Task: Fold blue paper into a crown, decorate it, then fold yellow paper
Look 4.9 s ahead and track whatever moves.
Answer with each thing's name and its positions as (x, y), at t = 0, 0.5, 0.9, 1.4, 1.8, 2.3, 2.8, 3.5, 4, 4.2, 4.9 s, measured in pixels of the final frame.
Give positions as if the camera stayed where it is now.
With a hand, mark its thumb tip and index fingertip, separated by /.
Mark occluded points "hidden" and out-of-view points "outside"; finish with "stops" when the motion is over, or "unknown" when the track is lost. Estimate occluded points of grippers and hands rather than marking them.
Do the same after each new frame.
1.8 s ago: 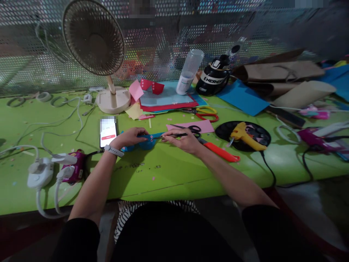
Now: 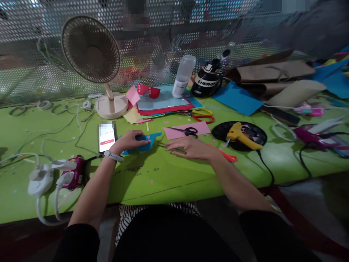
metal tweezers: (170, 148) (167, 162) stops
yellow hot glue gun: (239, 135) (239, 135) (239, 135) (239, 135) (236, 133) (236, 134) (190, 139) (164, 149) stops
left hand: (149, 142)/(144, 142) (148, 144)/(144, 142) (143, 147)/(143, 138) stops
right hand: (173, 153)/(165, 152) (188, 132)/(182, 129) (208, 136)/(206, 137) (193, 148)/(194, 149) (230, 137)/(227, 131) (236, 140)/(242, 138) (185, 143)/(187, 144) (160, 153)/(170, 152) stops

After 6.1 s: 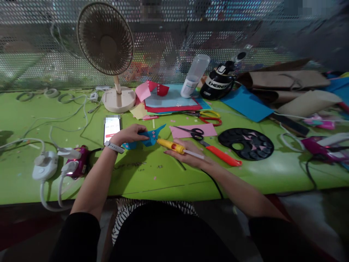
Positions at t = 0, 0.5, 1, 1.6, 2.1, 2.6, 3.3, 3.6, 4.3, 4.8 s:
metal tweezers: (181, 163) (181, 163) (181, 163) (180, 146) (190, 141) (194, 127) (197, 117) (194, 119) (192, 127) (183, 142)
yellow hot glue gun: (173, 147) (204, 136) (241, 138) stops
right hand: (166, 152)/(176, 152) (199, 140)/(206, 136) (242, 142)/(247, 141) (184, 155)/(180, 149) (190, 135)/(187, 134) (186, 127)/(187, 133) (186, 114)/(184, 118) (184, 116)/(182, 120) (183, 129)/(178, 127) (172, 146)/(166, 144)

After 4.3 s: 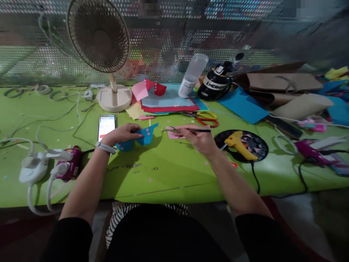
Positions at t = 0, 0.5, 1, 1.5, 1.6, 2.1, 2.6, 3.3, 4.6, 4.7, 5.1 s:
blue paper crown: (142, 136) (144, 142) (145, 143) (144, 143) (145, 142) (145, 141) stops
metal tweezers: (187, 130) (179, 148) (177, 149) (176, 143) (175, 138) (174, 136) (175, 136) (177, 134) (179, 134) stops
right hand: (179, 131)/(174, 129) (167, 149)/(161, 147) (166, 151)/(159, 148) (166, 145)/(162, 143) (167, 140)/(163, 140) (168, 134)/(166, 135) (170, 133)/(168, 132) (172, 132)/(170, 131) (172, 131)/(170, 131) (171, 132)/(170, 132) (174, 130)/(172, 129)

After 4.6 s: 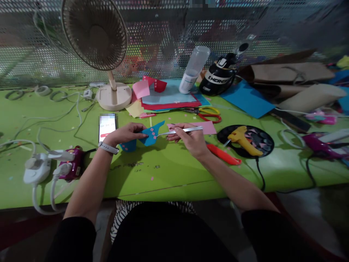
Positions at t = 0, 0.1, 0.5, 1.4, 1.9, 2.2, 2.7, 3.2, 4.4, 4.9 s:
blue paper crown: (147, 137) (147, 137) (147, 137) (147, 136) (148, 134) (152, 137) (153, 136) (159, 126) (156, 116) (158, 115)
metal tweezers: (180, 131) (180, 131) (182, 130) (180, 131) (184, 140) (179, 144) (191, 130) (192, 135) (189, 133) (190, 131)
left hand: (148, 138)/(150, 137) (148, 138)/(150, 136) (148, 137)/(150, 136) (150, 138)/(148, 137) (151, 136)/(149, 135) (157, 139)/(154, 139) (154, 136)/(153, 137) (145, 116)/(146, 111) (149, 124)/(142, 108) (151, 125)/(144, 108)
right hand: (173, 129)/(171, 128) (172, 129)/(171, 129) (175, 127)/(173, 127) (177, 127)/(175, 128) (171, 130)/(170, 139) (160, 142)/(166, 144) (172, 129)/(174, 132) (176, 125)/(178, 132) (177, 120)/(182, 126) (179, 119)/(183, 125)

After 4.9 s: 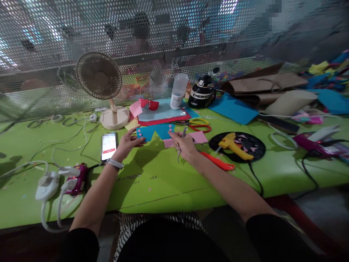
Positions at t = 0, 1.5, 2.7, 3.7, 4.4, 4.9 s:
blue paper crown: (155, 130) (148, 106) stops
metal tweezers: (182, 142) (178, 145) (167, 173) stops
left hand: (146, 139)/(140, 126) (140, 96)/(136, 93) (143, 123)/(144, 123) (140, 125)/(140, 119) (136, 124)/(137, 118) (140, 127)/(142, 122)
right hand: (168, 132)/(175, 138) (165, 134)/(165, 140) (157, 150)/(155, 149) (155, 126)/(155, 127) (155, 122)/(155, 121) (157, 117)/(152, 111)

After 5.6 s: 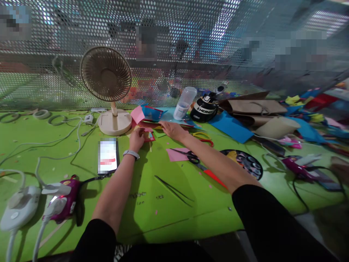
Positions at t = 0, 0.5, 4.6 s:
yellow paper sheet: (156, 125) (156, 126) (199, 120)
left hand: (142, 135)/(146, 130) (156, 137)/(150, 125) unknown
right hand: (164, 128)/(158, 123) (163, 129)/(161, 130) (225, 117)/(217, 115)

